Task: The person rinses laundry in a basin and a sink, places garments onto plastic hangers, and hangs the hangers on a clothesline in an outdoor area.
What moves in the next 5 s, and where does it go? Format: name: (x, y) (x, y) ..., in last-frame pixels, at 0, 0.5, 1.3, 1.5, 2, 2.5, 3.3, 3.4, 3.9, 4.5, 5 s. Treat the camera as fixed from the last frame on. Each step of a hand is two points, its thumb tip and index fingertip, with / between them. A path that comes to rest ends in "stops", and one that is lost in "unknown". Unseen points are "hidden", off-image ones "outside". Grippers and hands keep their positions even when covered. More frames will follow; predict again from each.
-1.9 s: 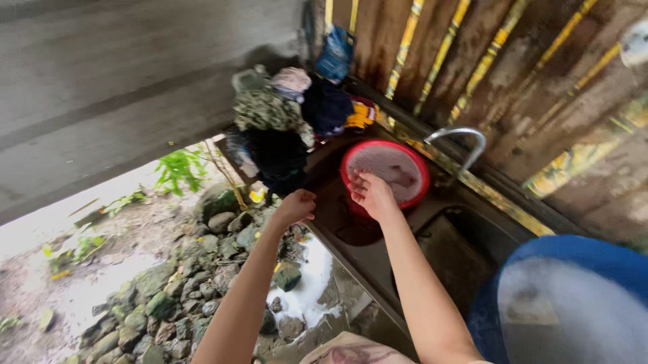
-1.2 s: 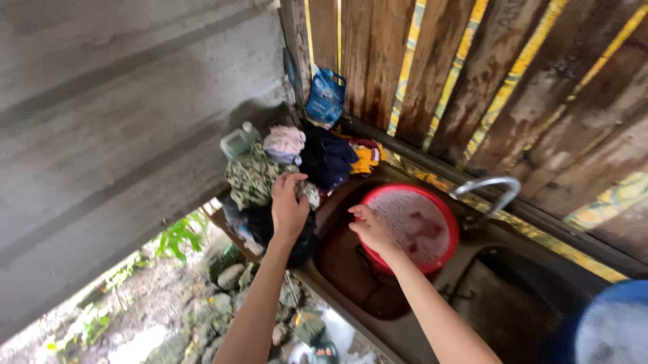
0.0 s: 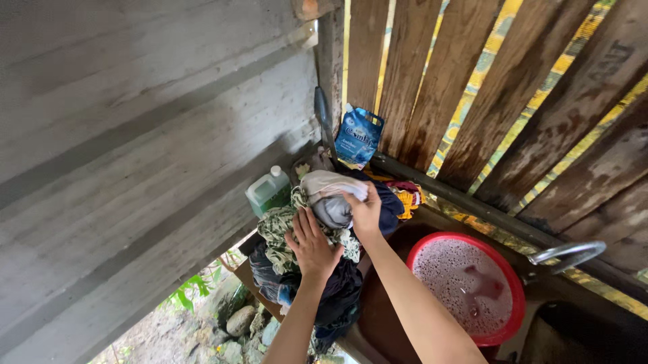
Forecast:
pink and grey jersey with orange lining: (332, 196) (341, 206) (336, 205) (338, 205) (387, 229) (408, 248) outside outside outside outside outside
black plastic hanger: (428, 352) (428, 352) (428, 352) (428, 352) (428, 352) (428, 352) (445, 359) (448, 361) outside outside outside
left hand: (341, 242)/(306, 209) (341, 244)/(308, 208) (333, 280)/(316, 218) (333, 277)/(314, 217) (334, 275)/(315, 216) (374, 255)/(401, 246) outside/(418, 358) outside outside outside outside
right hand: (346, 192)/(354, 185) (362, 210)/(371, 198) (330, 233)/(335, 197) (343, 223)/(348, 200) (419, 227)/(429, 200) (442, 257)/(446, 226) (470, 356)/(462, 347) (470, 361)/(463, 353) outside/(454, 357) outside outside

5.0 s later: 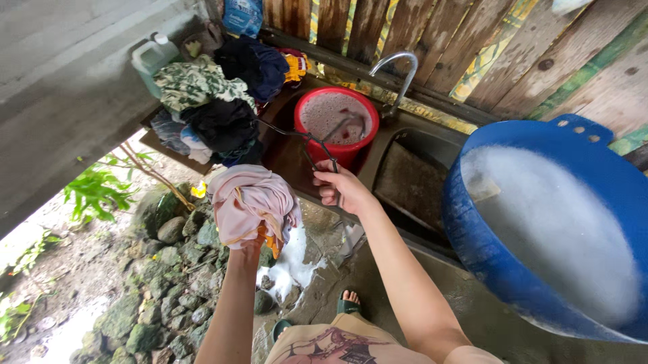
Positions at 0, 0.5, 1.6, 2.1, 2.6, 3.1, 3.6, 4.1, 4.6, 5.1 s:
pink and grey jersey with orange lining: (253, 205) (215, 254) (239, 298) (224, 277) (199, 309) (177, 339) (186, 303) (211, 315) (221, 312) (184, 328)
black plastic hanger: (314, 147) (262, 172) (227, 192) (184, 190) (200, 254) (153, 218) (172, 197) (169, 213) (135, 226) (117, 227)
left hand: (219, 203)/(237, 188) (177, 248)/(197, 229) (169, 330)/(140, 339) (219, 306)/(198, 287) (118, 262)/(132, 259) (160, 319)/(137, 298) (132, 311)/(142, 309) (197, 266)/(175, 259) (155, 315)/(145, 336) outside
right hand: (319, 174)/(318, 169) (258, 195)/(263, 195) (227, 243)/(236, 242) (188, 246)/(193, 237) (194, 273)/(190, 239) (149, 273)/(161, 264) (165, 255)/(180, 247) (197, 260)/(191, 253) (136, 269)/(149, 259) (128, 263)/(137, 255)

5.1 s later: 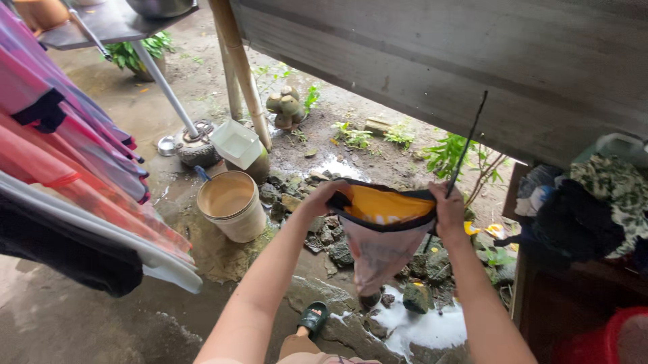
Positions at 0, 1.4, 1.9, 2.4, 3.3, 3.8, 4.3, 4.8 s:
pink and grey jersey with orange lining: (383, 231) (343, 225) (380, 229) (381, 207) (366, 190) (359, 199) (361, 199) (375, 203)
black plastic hanger: (456, 172) (396, 180) (477, 170) (432, 137) (387, 127) (374, 137) (401, 142) (407, 151)
left hand: (347, 189)/(350, 192) (362, 167)/(345, 170) (432, 167)/(416, 168) (391, 135)/(379, 136) (349, 116)/(329, 133) (343, 129)/(333, 133) (369, 133)/(359, 134) (357, 147)/(348, 142)
right hand: (432, 184)/(438, 188) (405, 180)/(411, 168) (403, 205)/(397, 202) (434, 218)/(436, 209) (444, 202)/(450, 194) (438, 206)/(446, 202) (417, 191)/(427, 177) (427, 172)/(428, 180)

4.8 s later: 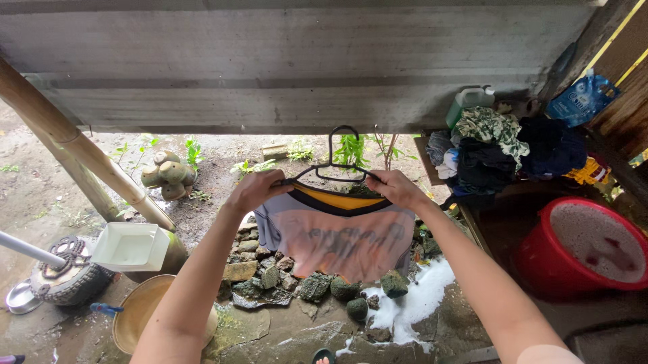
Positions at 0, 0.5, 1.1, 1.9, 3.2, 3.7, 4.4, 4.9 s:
pink and grey jersey with orange lining: (336, 233) (355, 242) (337, 235) (365, 239) (376, 233) (377, 231) (411, 211) (430, 221)
black plastic hanger: (339, 171) (347, 177) (349, 169) (374, 172) (442, 143) (502, 119) (553, 190) (464, 133)
left hand: (291, 188)/(278, 186) (327, 179)/(321, 186) (332, 168)/(321, 175) (316, 189)/(313, 188) (330, 180)/(337, 183) (387, 197)/(388, 190) (425, 187)/(426, 172) (428, 178)/(435, 169)
right hand: (367, 182)/(370, 187) (373, 184)/(374, 184) (393, 188)/(388, 175) (404, 179)/(410, 175) (460, 181)/(454, 192) (462, 146)/(455, 154) (531, 183)/(516, 185) (463, 135)/(464, 144)

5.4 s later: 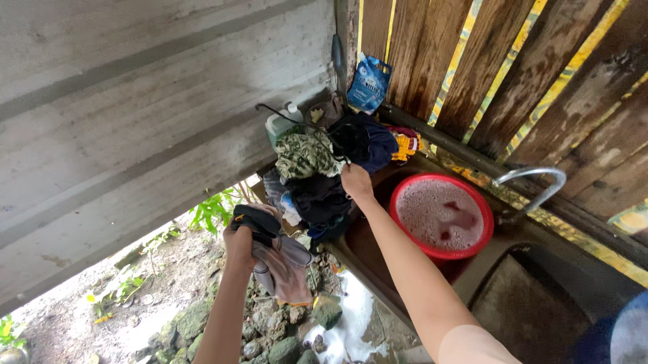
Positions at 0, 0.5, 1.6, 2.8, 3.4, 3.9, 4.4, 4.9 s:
pink and grey jersey with orange lining: (275, 255) (278, 233) (366, 283) (426, 258) (427, 296) (441, 304) stops
black plastic hanger: (309, 129) (326, 148) hidden hidden hidden hidden hidden (297, 117)
navy blue garment: (364, 143) (364, 143) (364, 143) (364, 143) (364, 143) (364, 143) (364, 143) (361, 128)
left hand: (251, 229)/(252, 214) (249, 207)/(249, 197) (316, 217)/(327, 213) (409, 232)/(404, 213) (404, 303)/(385, 264) (391, 208)/(390, 184) (373, 165)/(366, 113) (368, 160)/(360, 113)
right hand: (342, 165)/(346, 168) (339, 172)/(352, 160) (417, 249)/(394, 239) (449, 279)/(462, 259) (434, 318)/(457, 282) (426, 245)/(435, 217) (378, 178)/(383, 169) (367, 168)/(375, 163)

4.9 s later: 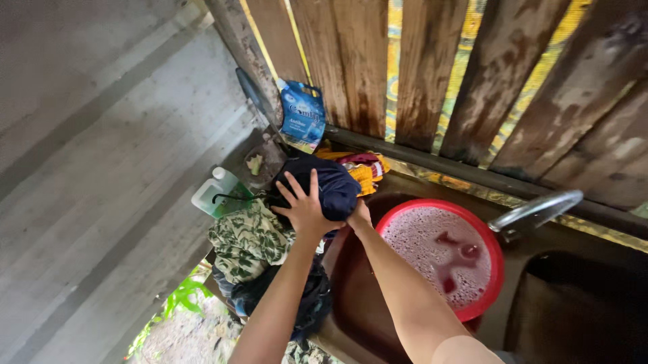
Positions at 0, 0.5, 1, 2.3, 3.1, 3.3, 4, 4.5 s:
lavender garment: hidden (342, 218) (357, 212) (409, 295) outside outside outside outside
navy blue garment: (319, 186) (317, 184) (320, 186) (332, 224) stops
left hand: (340, 226)/(311, 169) (323, 203)/(303, 168) (323, 203)/(303, 168) (376, 298)/(351, 272) outside outside outside outside
right hand: (343, 209)/(351, 198) (349, 213)/(347, 210) (373, 208)/(371, 199) (511, 292)/(467, 273) outside outside outside outside

